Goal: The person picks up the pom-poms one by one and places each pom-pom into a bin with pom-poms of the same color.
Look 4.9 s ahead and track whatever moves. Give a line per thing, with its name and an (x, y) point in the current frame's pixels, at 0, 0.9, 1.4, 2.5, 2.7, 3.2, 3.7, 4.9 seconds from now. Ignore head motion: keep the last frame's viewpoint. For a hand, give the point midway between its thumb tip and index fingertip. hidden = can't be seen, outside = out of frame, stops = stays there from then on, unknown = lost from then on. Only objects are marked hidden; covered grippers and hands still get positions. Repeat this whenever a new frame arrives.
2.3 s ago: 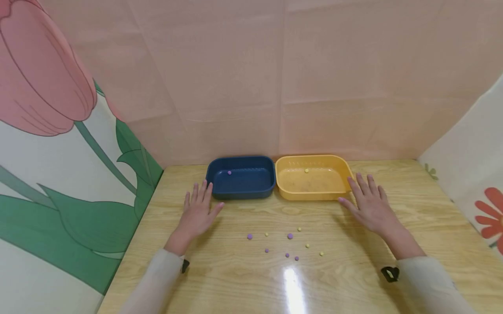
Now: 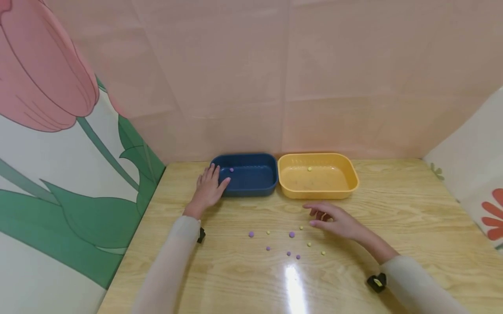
large purple pom-pom: (292, 235) (292, 235) (292, 235) (292, 232) (292, 228) (289, 217) (284, 206) (272, 186)
right hand: (317, 216) (304, 231) (302, 235) (300, 234) (299, 230) (297, 218) (292, 207) (280, 187)

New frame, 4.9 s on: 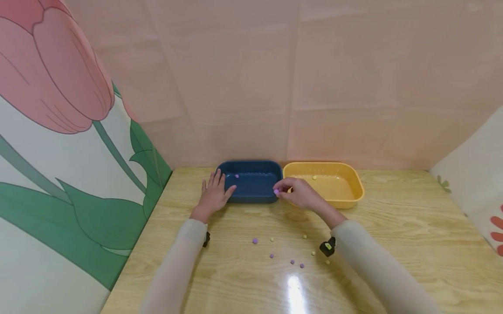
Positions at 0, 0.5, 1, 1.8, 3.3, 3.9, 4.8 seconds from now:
large purple pom-pom: (277, 192) (273, 187) (271, 183) hidden hidden hidden hidden
right hand: (284, 193) (280, 188) (278, 183) (280, 177) (272, 208) (270, 220) (265, 235)

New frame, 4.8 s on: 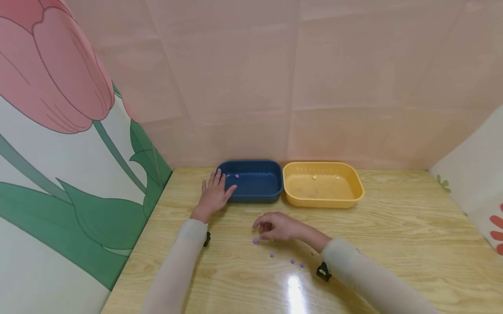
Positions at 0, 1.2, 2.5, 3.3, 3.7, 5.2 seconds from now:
large purple pom-pom: (255, 241) (256, 240) (258, 225) (261, 200) (263, 190) (263, 177)
right hand: (265, 234) (263, 242) (266, 226) (268, 201) (270, 190) (270, 176)

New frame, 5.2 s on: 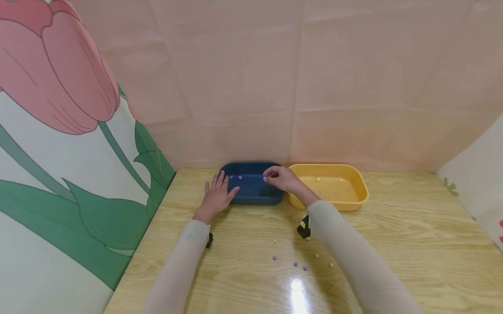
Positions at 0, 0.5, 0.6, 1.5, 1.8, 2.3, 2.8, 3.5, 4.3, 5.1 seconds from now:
right hand: (273, 178) (275, 177) (276, 178) (283, 195) (286, 203) (296, 213) (305, 227) (308, 247) (310, 265) (313, 270)

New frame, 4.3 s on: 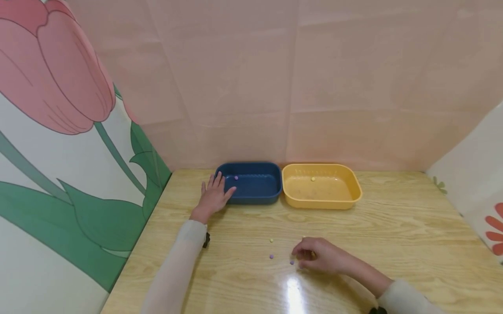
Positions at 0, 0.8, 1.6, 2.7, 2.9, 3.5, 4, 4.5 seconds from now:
small purple pom-pom: (301, 266) (301, 266) (298, 263) (290, 231) (286, 227) (275, 209) (269, 200) (268, 190)
right hand: (306, 262) (309, 267) (307, 264) (300, 234) (295, 229) (284, 211) (278, 200) (276, 190)

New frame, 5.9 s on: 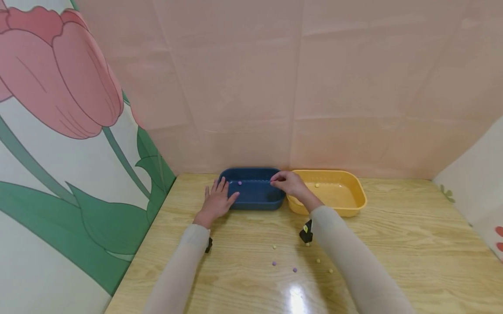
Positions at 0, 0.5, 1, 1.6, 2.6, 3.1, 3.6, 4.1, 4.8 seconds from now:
small purple pom-pom: (272, 182) (264, 192) stops
right hand: (281, 182) (281, 179) (281, 182) (284, 202) (297, 245) (299, 260) (303, 270) (303, 272) (301, 264)

